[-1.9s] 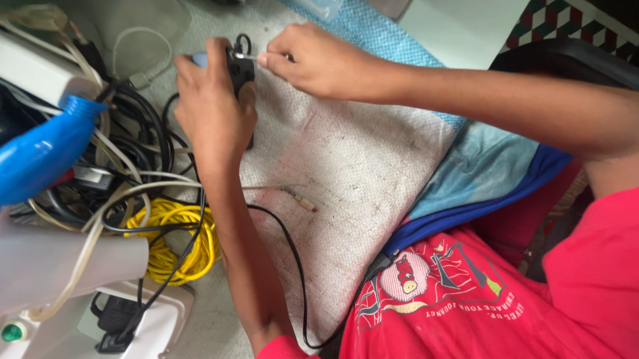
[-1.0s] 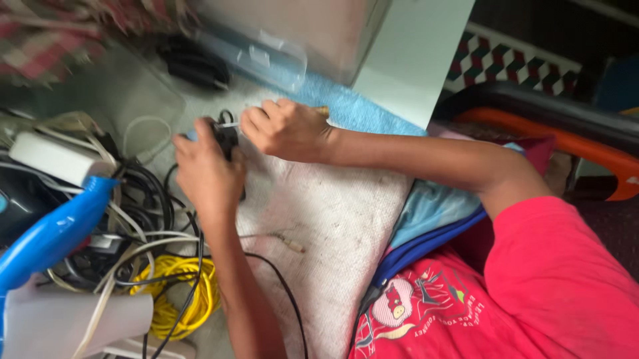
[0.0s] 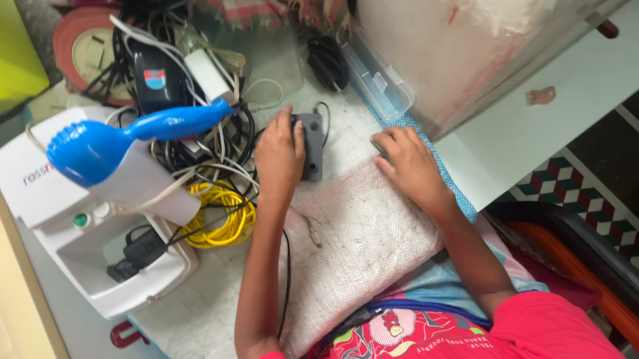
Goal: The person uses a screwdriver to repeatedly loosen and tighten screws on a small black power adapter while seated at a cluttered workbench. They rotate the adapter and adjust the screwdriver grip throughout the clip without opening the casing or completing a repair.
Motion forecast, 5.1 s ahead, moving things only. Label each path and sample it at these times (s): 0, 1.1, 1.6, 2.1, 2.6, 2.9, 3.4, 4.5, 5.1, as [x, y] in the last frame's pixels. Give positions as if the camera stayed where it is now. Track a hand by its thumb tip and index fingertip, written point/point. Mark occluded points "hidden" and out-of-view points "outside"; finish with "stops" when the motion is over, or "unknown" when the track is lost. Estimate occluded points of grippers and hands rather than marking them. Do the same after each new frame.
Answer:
small black power adapter: [308, 147] [329, 167] [329, 166] [330, 168] [331, 168] [332, 166] [332, 165] [332, 160] [344, 147]
screwdriver with amber handle: [391, 160] [432, 169] [417, 168] [407, 166] [394, 155] [384, 135] [358, 100] [358, 100] [338, 88]
left hand: [300, 125]/[290, 112] [338, 181]/[332, 132] [339, 186]/[334, 131] [341, 184]/[333, 133] [339, 179]/[330, 140] [338, 175]/[328, 141] [335, 163]/[328, 136] [339, 160]/[327, 133] [348, 147]/[334, 121]
right hand: [375, 161]/[374, 132] [416, 173]/[400, 161] [396, 171]/[389, 161] [377, 161]/[381, 159] [367, 164]/[364, 157] [352, 152]/[357, 120] [362, 125]/[384, 81] [365, 101]/[373, 62] [334, 100]/[342, 87]

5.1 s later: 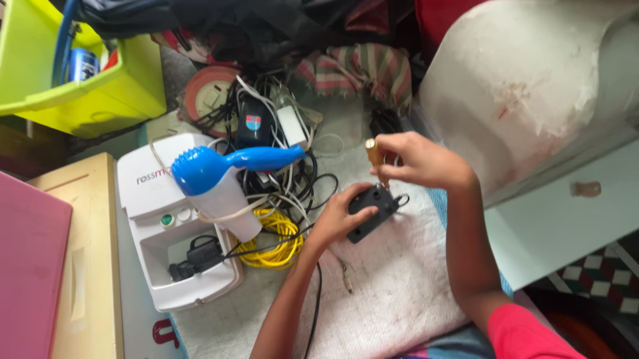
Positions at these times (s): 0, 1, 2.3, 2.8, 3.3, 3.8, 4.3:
small black power adapter: [370, 211] [365, 214] [369, 218] [369, 218] [371, 220] [371, 221] [361, 233]
screwdriver with amber handle: [377, 163] [392, 136] [388, 158] [387, 160] [397, 180] hidden hidden
left hand: [374, 213]/[368, 188] [371, 215]/[364, 192] [375, 218]/[372, 191] [375, 219]/[371, 192] [377, 221]/[374, 194] [377, 221]/[372, 197] [369, 220]/[362, 211]
right hand: [371, 172]/[380, 163] [389, 141]/[396, 97] [388, 160]/[383, 137] [385, 163]/[381, 139] [382, 180]/[388, 169] [390, 189]/[389, 186] [381, 199]/[387, 196]

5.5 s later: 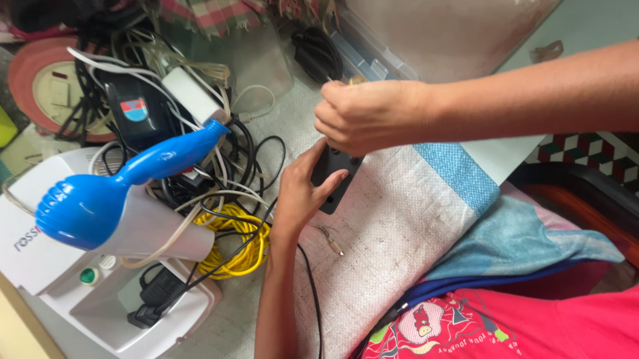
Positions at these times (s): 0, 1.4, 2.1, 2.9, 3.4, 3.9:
small black power adapter: [336, 176] [359, 168] [304, 172] [321, 147] [330, 136] [308, 126]
screwdriver with amber handle: [351, 100] [451, 132] [439, 163] [302, 64] [364, 106] [364, 106]
left hand: [347, 176]/[326, 140] [367, 186]/[354, 151] [323, 167]/[275, 141] [323, 134]/[306, 106] [334, 147]/[306, 118] [485, 248]/[492, 216]
right hand: [347, 126]/[353, 109] [388, 158]/[392, 151] [442, 167]/[447, 148] [317, 68]/[298, 47] [328, 37]/[313, 10] [360, 96]/[333, 62]

